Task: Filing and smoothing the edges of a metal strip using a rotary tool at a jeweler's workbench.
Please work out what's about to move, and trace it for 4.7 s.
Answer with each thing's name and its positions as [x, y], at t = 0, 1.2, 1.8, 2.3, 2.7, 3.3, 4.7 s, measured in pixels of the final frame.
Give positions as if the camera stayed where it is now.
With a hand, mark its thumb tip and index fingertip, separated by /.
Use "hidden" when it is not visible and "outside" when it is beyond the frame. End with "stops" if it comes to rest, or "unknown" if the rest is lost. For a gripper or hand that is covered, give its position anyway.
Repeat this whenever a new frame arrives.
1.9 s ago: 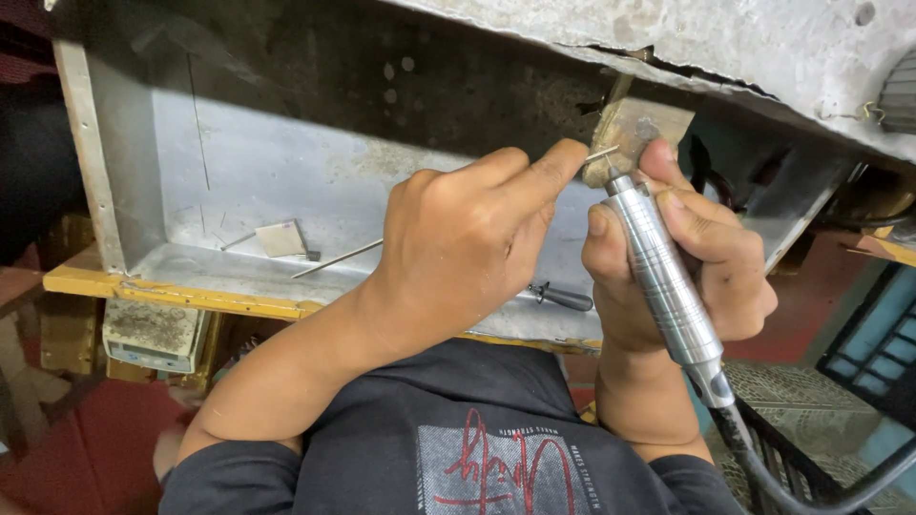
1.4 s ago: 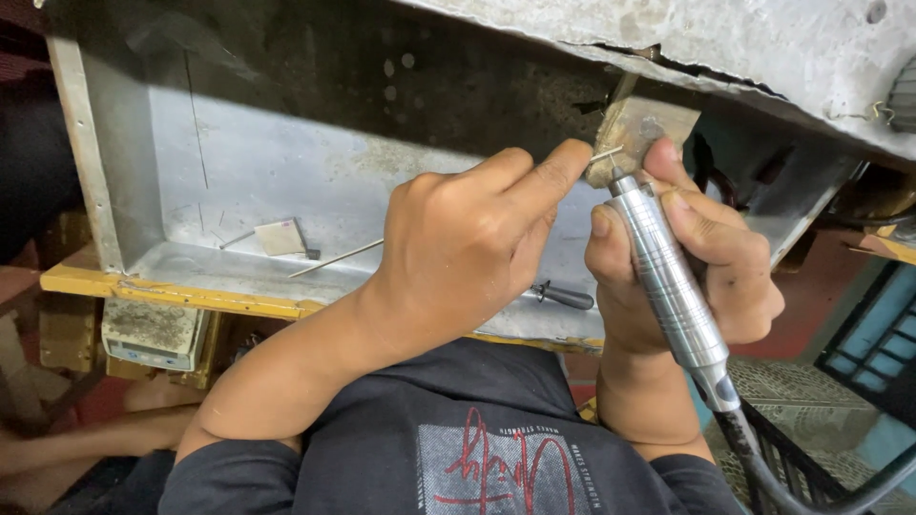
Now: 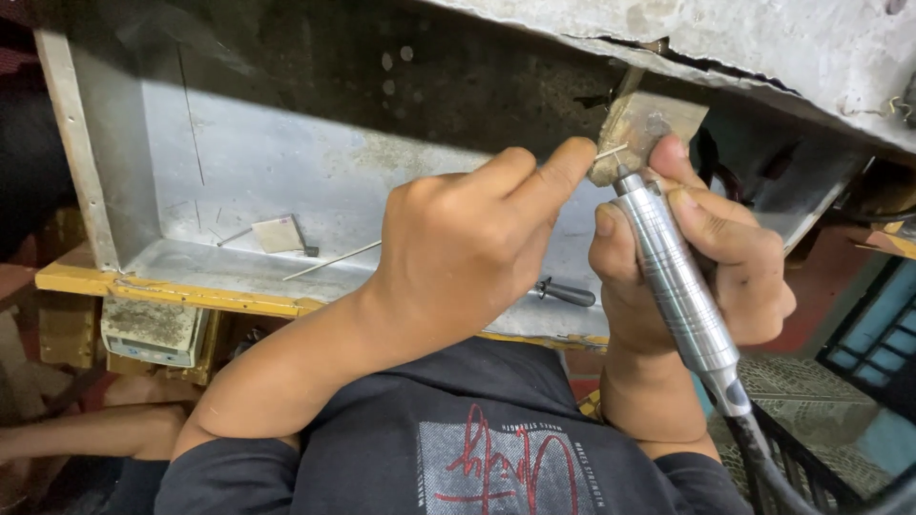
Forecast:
thin metal strip: [455, 212] [469, 216] [469, 214] [467, 216] [465, 217] [468, 215] [493, 209]
left hand: [539, 184]/[582, 144] [543, 187]/[581, 154] [541, 187]/[580, 152] [536, 188]/[581, 150] [534, 185]/[583, 146] [543, 184]/[579, 153] [560, 185]/[585, 163]

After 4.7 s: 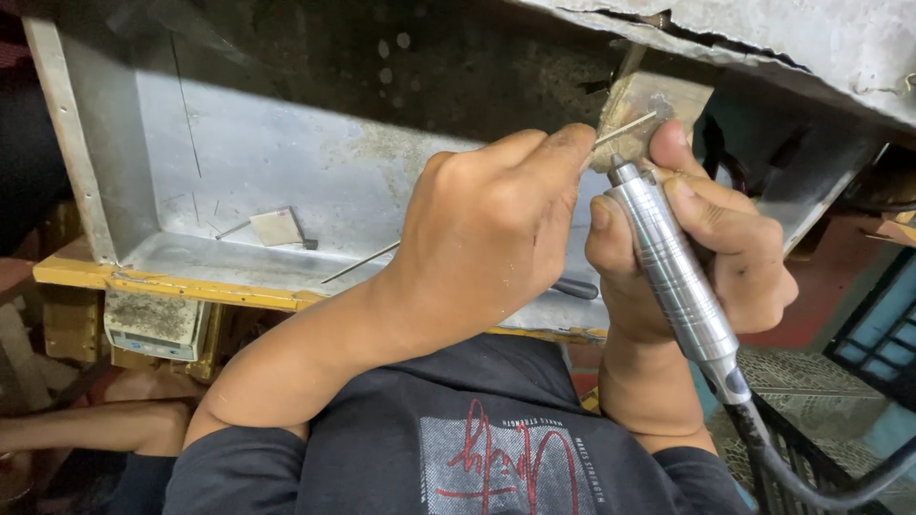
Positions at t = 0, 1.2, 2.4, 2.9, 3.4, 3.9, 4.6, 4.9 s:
left hand: [558, 172]/[583, 149] [544, 183]/[582, 143] [545, 187]/[581, 145] [542, 176]/[580, 149] [541, 177]/[579, 153] [546, 178]/[581, 141] [542, 181]/[582, 138] [572, 154]/[523, 203]

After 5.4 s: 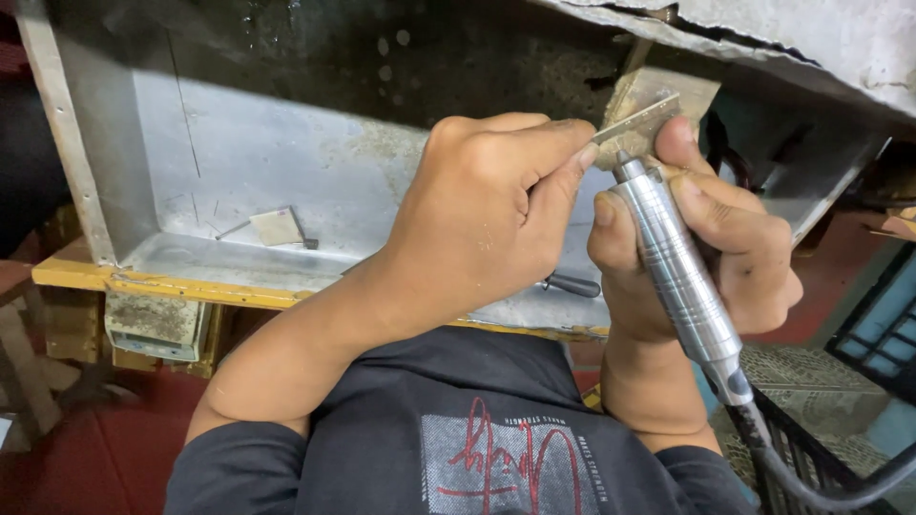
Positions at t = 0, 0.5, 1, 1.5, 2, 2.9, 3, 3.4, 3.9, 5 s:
thin metal strip: [511, 183] [507, 181] [505, 182] [503, 184] [504, 184] [502, 182] [502, 182] [509, 177] [529, 167] [526, 174]
left hand: [581, 148]/[533, 200] [557, 159]/[568, 176] [546, 173]/[583, 148] [537, 179]/[579, 152] [539, 178]/[579, 144] [540, 171]/[584, 140] [537, 172]/[583, 140] [548, 168]/[584, 133] [565, 150]/[574, 169] [544, 177]/[588, 147]

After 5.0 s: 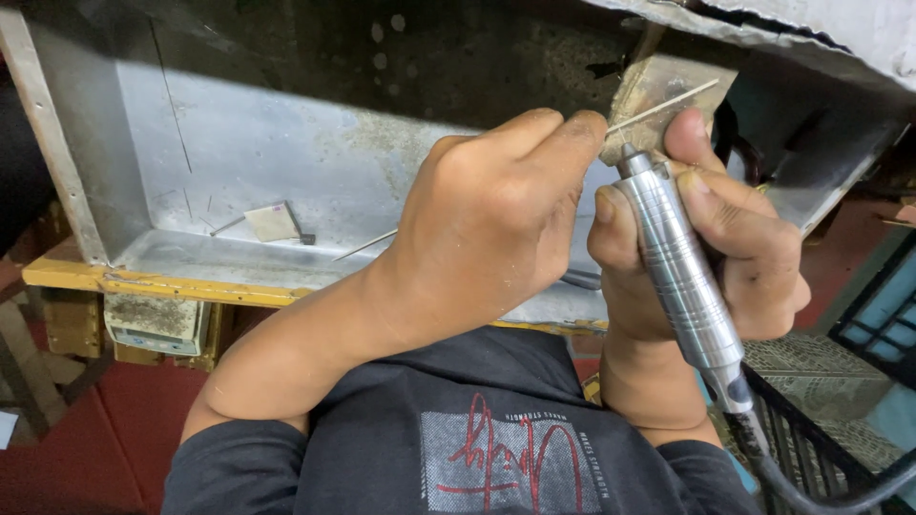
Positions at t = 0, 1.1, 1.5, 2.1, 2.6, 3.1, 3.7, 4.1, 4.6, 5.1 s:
left hand: [544, 173]/[591, 142] [542, 173]/[591, 139] [541, 175]/[590, 148] [542, 172]/[592, 134] [560, 163]/[603, 111] [556, 163]/[579, 169] [543, 186]/[585, 153] [543, 187]/[586, 156] [539, 179]/[595, 138] [532, 185]/[591, 144]

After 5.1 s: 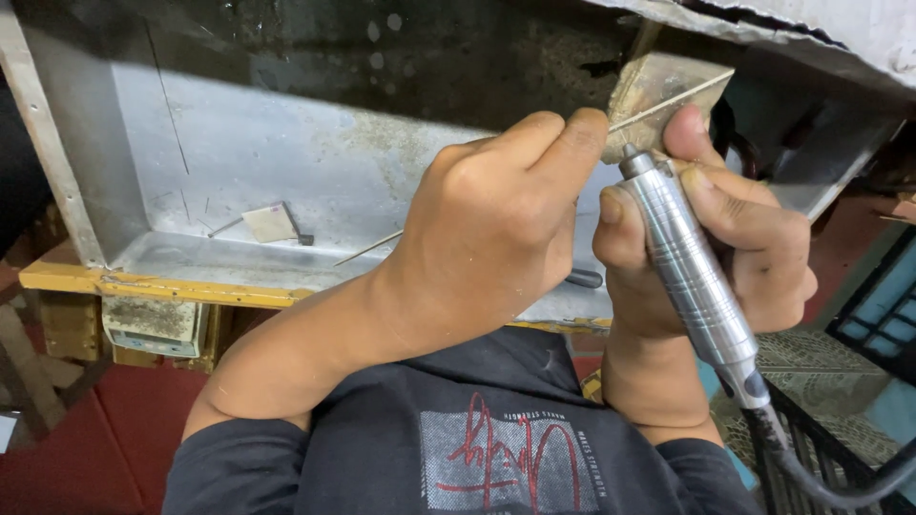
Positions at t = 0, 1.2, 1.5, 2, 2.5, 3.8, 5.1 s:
thin metal strip: [534, 167] [536, 159] [550, 158] [556, 159] [557, 158] [557, 161] [578, 148]
left hand: [529, 182]/[588, 139] [543, 162]/[594, 119] [567, 156]/[596, 123] [541, 180]/[589, 149] [540, 182]/[591, 140] [544, 182]/[597, 132] [567, 154]/[592, 153]

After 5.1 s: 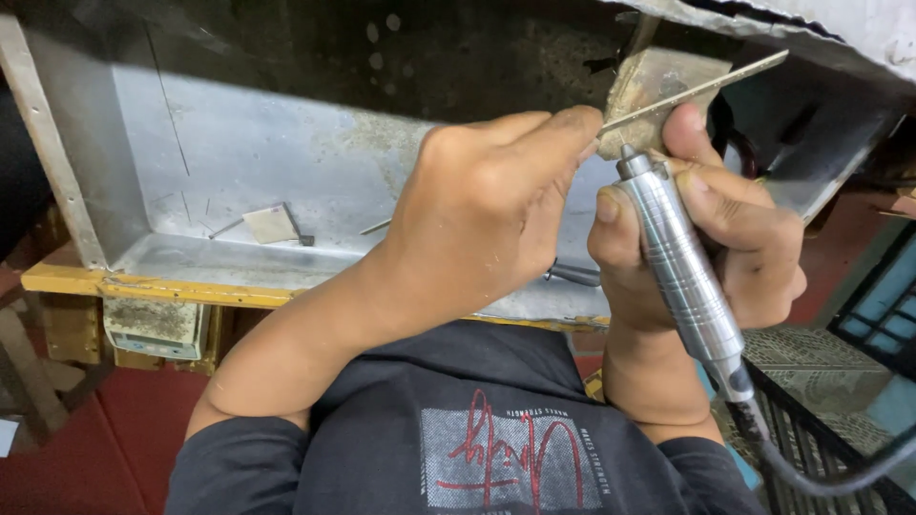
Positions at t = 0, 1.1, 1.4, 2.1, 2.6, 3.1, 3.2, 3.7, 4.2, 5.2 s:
thin metal strip: [574, 143] [571, 147] [575, 147] [573, 146] [572, 148] [585, 144] stops
left hand: [563, 149]/[588, 148] [552, 159]/[595, 122] [537, 174]/[593, 125] [538, 158]/[595, 122] [546, 169]/[595, 108] [578, 147]/[597, 136] [578, 143]/[595, 130] [577, 137]/[596, 139] [567, 139]/[595, 141] [543, 151]/[587, 159]

